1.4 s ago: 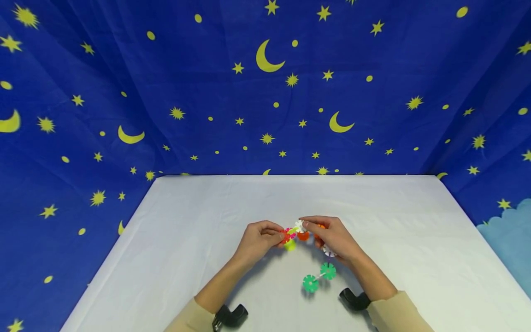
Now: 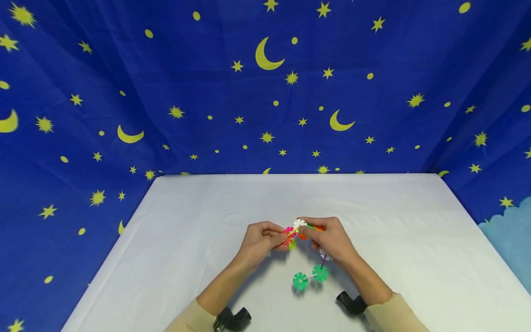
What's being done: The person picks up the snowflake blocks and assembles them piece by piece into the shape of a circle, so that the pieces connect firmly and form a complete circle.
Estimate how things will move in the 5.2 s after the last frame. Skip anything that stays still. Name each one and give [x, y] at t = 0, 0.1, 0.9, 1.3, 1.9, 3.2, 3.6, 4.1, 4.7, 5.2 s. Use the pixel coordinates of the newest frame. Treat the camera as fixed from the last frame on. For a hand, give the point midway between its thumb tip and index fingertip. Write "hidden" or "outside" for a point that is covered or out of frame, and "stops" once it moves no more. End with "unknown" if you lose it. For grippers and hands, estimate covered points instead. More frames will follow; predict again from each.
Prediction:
multicolored snowflake block chain: [322, 252] [324, 252] [330, 250] [332, 249] [332, 250] [332, 251] [330, 253] [331, 257] [333, 260] [333, 261]
red snowflake block: [288, 237] [289, 237] [290, 234] [290, 233] [290, 235] [294, 227] stops
yellow snowflake block: [290, 244] [290, 244] [290, 244] [290, 244] [288, 249] [285, 236] stops
left hand: [285, 235] [286, 235] [283, 235] [286, 248] [287, 251] [283, 237] stops
right hand: [297, 225] [298, 224] [302, 223] [304, 223] [303, 224] [306, 219] [306, 221] [303, 224] [299, 225] [297, 228]

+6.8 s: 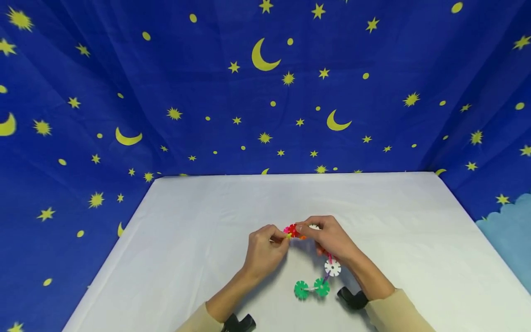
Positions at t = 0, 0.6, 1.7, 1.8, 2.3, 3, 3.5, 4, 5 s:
multicolored snowflake block chain: [330, 263] [327, 261] [314, 272] [318, 265] [323, 258] [329, 254] stops
red snowflake block: [293, 230] [294, 226] [292, 225] [292, 225] [297, 220] [303, 220] stops
yellow snowflake block: [287, 236] [287, 233] [287, 229] [287, 224] [290, 223] [296, 223] stops
left hand: [285, 240] [284, 237] [283, 231] [285, 228] [286, 227] [286, 229] [287, 231] [286, 239] [287, 238]
right hand: [295, 229] [296, 224] [289, 232] [290, 229] [298, 221] [304, 217] stops

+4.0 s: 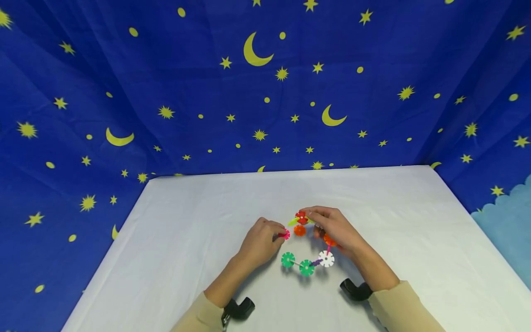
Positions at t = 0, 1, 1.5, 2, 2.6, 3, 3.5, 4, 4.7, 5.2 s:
left hand: [283, 237] [284, 235] [285, 236] [287, 234] [287, 232] [285, 226] stops
right hand: [302, 214] [300, 215] [301, 214] [302, 213] [303, 211] [303, 211] [302, 212] [299, 216] [297, 220] [296, 223]

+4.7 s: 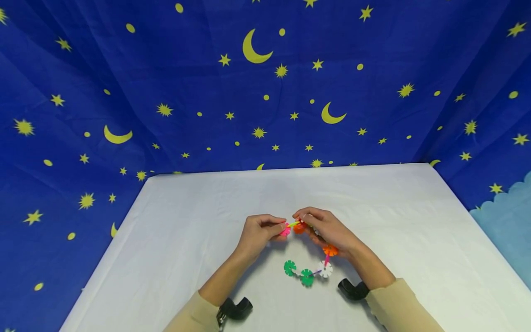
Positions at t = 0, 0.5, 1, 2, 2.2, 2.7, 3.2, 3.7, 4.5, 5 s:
red snowflake block: [302, 220] [301, 221] [303, 219] [314, 212] [314, 212] [315, 211] [316, 211] [317, 221] stops
yellow snowflake block: [294, 223] [294, 226] [295, 224] [305, 214] [305, 214] [305, 213] [306, 214] [306, 218] [309, 218] [311, 218]
pink snowflake block: [285, 230] [286, 233] [288, 232] [295, 215] [294, 216] [296, 215] [298, 215] [297, 216] [300, 213] [301, 213]
orange snowflake block: [299, 229] [299, 229] [299, 229] [299, 229] [299, 229] [299, 229] [299, 229] [299, 228] [290, 223] [289, 219]
left hand: [283, 224] [284, 225] [286, 224] [284, 223] [285, 226] [291, 222] [298, 228] [299, 229] [290, 225] [288, 221]
right hand: [296, 218] [295, 220] [296, 220] [302, 217] [302, 218] [304, 215] [305, 216] [304, 214] [305, 211] [304, 209]

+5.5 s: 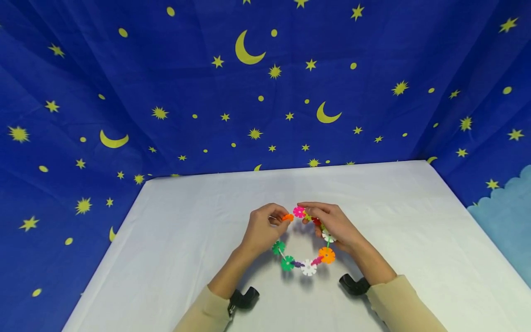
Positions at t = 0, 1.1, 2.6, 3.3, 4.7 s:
pink snowflake block: [300, 212] [299, 213] [297, 216] [299, 217] [318, 197]
orange snowflake block: [287, 218] [289, 218] [291, 222] [293, 222] [308, 198]
right hand: [301, 208] [301, 209] [296, 216] [297, 216] [315, 196]

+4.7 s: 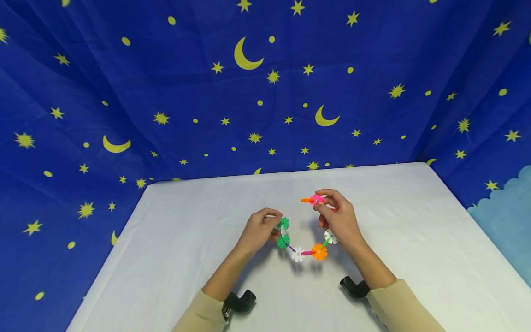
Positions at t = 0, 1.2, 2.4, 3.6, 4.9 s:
multicolored snowflake block chain: [319, 252] [313, 259] [312, 263] [308, 265] [290, 263]
pink snowflake block: [317, 199] [308, 211] [306, 215] [303, 217] [300, 224]
orange snowflake block: [307, 200] [298, 212] [296, 218] [294, 220] [292, 223]
right hand: [314, 199] [303, 210] [301, 214] [297, 217] [299, 222]

